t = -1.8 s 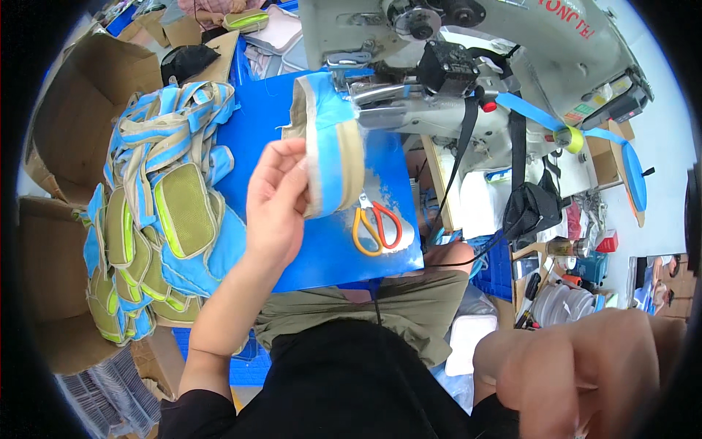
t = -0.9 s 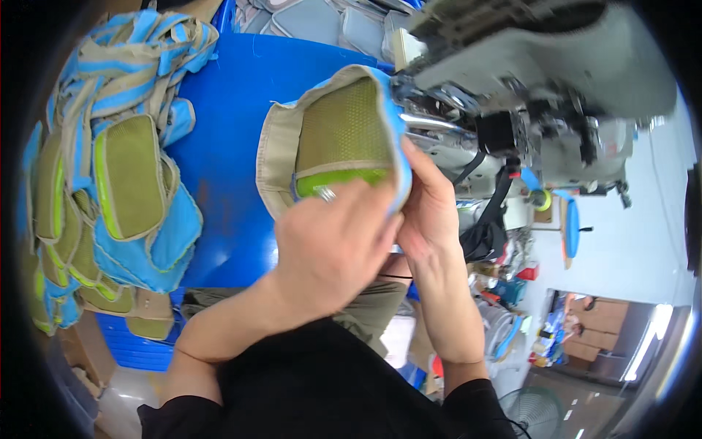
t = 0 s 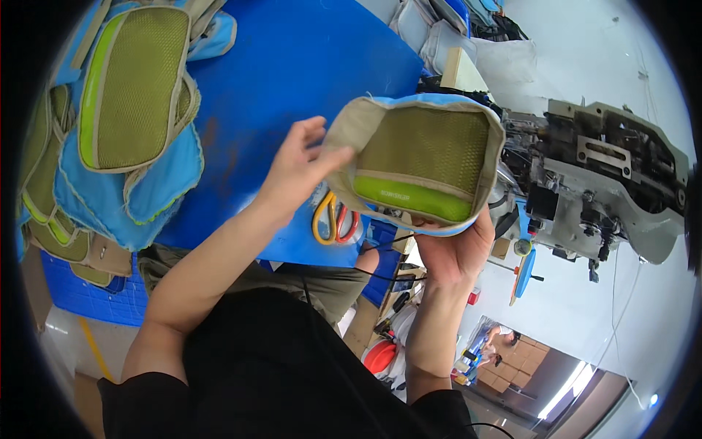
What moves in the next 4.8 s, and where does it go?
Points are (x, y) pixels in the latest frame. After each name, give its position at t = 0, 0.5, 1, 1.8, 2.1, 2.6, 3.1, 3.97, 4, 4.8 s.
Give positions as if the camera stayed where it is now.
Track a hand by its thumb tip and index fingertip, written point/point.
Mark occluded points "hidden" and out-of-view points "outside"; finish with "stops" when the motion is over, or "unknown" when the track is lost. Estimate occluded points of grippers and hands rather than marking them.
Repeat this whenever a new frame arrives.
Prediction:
blue and beige fabric loop: (415, 161) (403, 152) (404, 147) (397, 145) (403, 149) (477, 182) (471, 180) (452, 213) (450, 214) (429, 203)
olive green mesh panel: (422, 161) (406, 153) (404, 148) (396, 140) (417, 151) hidden hidden (527, 270) (526, 271) (453, 261)
strip of blue binding tape: hidden hidden hidden hidden hidden hidden hidden (518, 189) (518, 190) (484, 228)
left hand: (346, 148)/(336, 127) (316, 128)/(334, 131) (301, 108)/(333, 111) (278, 119)/(306, 102) (309, 133)/(307, 100) (466, 167)/(447, 161) (453, 161)/(449, 151) (428, 191)/(421, 189) (428, 190)/(420, 191) outside/(430, 37)
right hand: (484, 197)/(467, 165) (494, 207)/(471, 174) (492, 209)/(468, 175) (482, 206)/(460, 173) (477, 204)/(456, 178) (500, 266)/(501, 255) (588, 228)/(577, 222) (409, 224)/(430, 195) (411, 223)/(430, 195) (358, 238)/(360, 229)

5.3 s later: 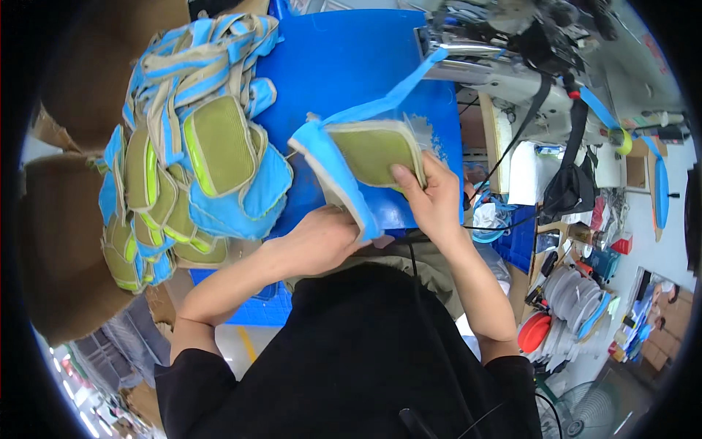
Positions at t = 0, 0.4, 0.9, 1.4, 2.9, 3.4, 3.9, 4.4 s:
blue and beige fabric loop: (335, 178) (343, 171) (279, 148) (306, 92) stops
olive green mesh panel: (378, 156) (374, 198) (387, 189) (364, 135) stops
scissors with red and yellow handles: (418, 177) (418, 177) (418, 177) (418, 159) (481, 174) (489, 158) (431, 149) (438, 175)
strip of blue binding tape: (389, 101) (408, 101) (375, 56) (405, 73) (405, 73) (410, 55) (397, 94) (378, 77)
left hand: (367, 245)/(373, 233) (355, 227)/(357, 225) (221, 124)/(249, 121) (359, 101)/(346, 64) (405, 57)/(396, 30) (431, 61)/(424, 53) (426, 51)/(415, 50) (362, 51)/(362, 44)
right hand: (394, 177)/(399, 161) (373, 226)/(372, 215) (378, 207)/(389, 198) (418, 190)/(436, 163) (485, 192)/(452, 159) (515, 169)/(455, 141) (422, 152)/(414, 119) (425, 191)/(437, 160)

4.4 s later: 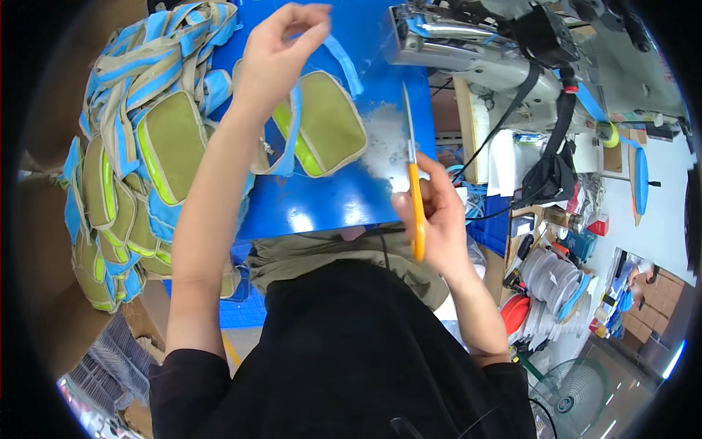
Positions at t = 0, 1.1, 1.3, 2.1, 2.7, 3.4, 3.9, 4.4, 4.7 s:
blue and beige fabric loop: (274, 137) (274, 137) (276, 125) (327, 198) (327, 195) (357, 221) (370, 213) stops
olive green mesh panel: (321, 124) (340, 158) (344, 150) (359, 150) stops
scissors with red and yellow handles: (414, 170) (405, 144) stops
strip of blue binding tape: (344, 61) (255, 7) hidden hidden hidden hidden hidden hidden hidden
left hand: (326, 34)/(327, 26) (282, 45)/(254, 63) (295, 108)/(282, 107) (270, 146)/(282, 106) (234, 134)/(245, 74) (323, 194)/(329, 176) (328, 208)/(336, 191) (328, 206)/(335, 190) (325, 205)/(334, 185)
right hand: (399, 188)/(411, 152) (370, 162)/(371, 141) (375, 165)/(373, 140) (317, 222)/(315, 201) (325, 218)/(323, 219) (338, 212)/(339, 211) (355, 217)/(360, 196) (355, 216)/(361, 201) (353, 215)/(359, 202)

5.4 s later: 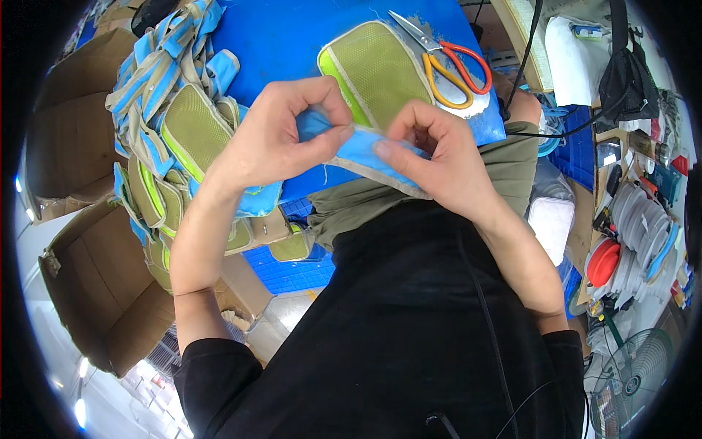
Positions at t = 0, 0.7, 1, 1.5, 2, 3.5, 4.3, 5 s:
blue and beige fabric loop: (362, 151) (362, 157) (362, 158) (359, 165) (355, 165) (334, 161) (339, 156) (339, 158)
olive green mesh panel: (374, 72) (374, 72) (374, 72) (374, 72) (374, 72) (341, 113) (357, 129) (359, 133)
left hand: (341, 137)/(333, 131) (347, 146)/(335, 140) (346, 146)/(332, 139) (345, 147)/(328, 143) (342, 147)/(336, 142) (308, 129)/(308, 124) (309, 139)/(308, 134) (309, 143)/(297, 144)
right hand: (380, 152)/(389, 147) (385, 160)/(392, 153) (376, 154)/(378, 144) (378, 165)/(381, 165) (377, 165)/(382, 167) (382, 142)/(363, 137) (364, 149)/(392, 152) (368, 150)/(404, 159)

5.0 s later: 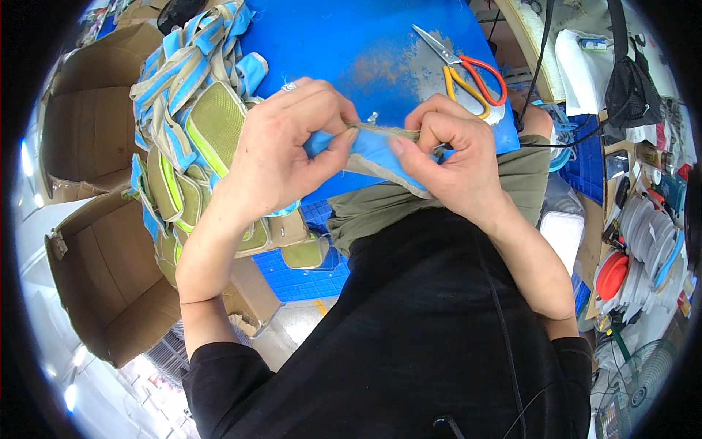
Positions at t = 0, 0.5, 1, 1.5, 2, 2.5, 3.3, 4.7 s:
blue and beige fabric loop: (371, 154) (368, 159) (368, 164) (346, 141) (336, 34) (339, 9) outside outside
olive green mesh panel: (389, 132) (377, 130) (350, 139) (316, 152) (328, 51) (316, 21) outside hidden
left hand: (342, 139)/(332, 138) (335, 138)/(324, 139) (329, 111)/(309, 109) (331, 71)/(300, 49) outside outside outside (398, 22)/(406, 13)
right hand: (397, 149)/(430, 158) (396, 148)/(423, 150) (389, 142)/(374, 137) (400, 109)/(377, 108) outside outside (417, 6)/outside (423, 5)/(409, 5)

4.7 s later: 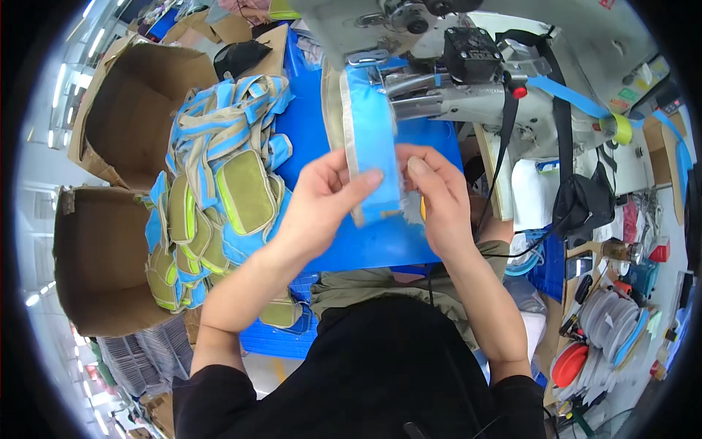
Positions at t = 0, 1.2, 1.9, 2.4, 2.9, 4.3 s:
blue and beige fabric loop: (364, 137) (363, 150) (362, 153) (359, 144) (362, 146) (368, 133)
left hand: (380, 174)/(390, 163) (369, 215)/(382, 216) (381, 225)/(389, 225) (385, 227)/(389, 224) (380, 236)/(388, 240) (384, 145)/(389, 128)
right hand: (398, 163)/(392, 157) (394, 166)/(383, 176) (387, 161)/(382, 183) (378, 158)/(380, 176) (390, 202)/(387, 217) (375, 135)/(385, 126)

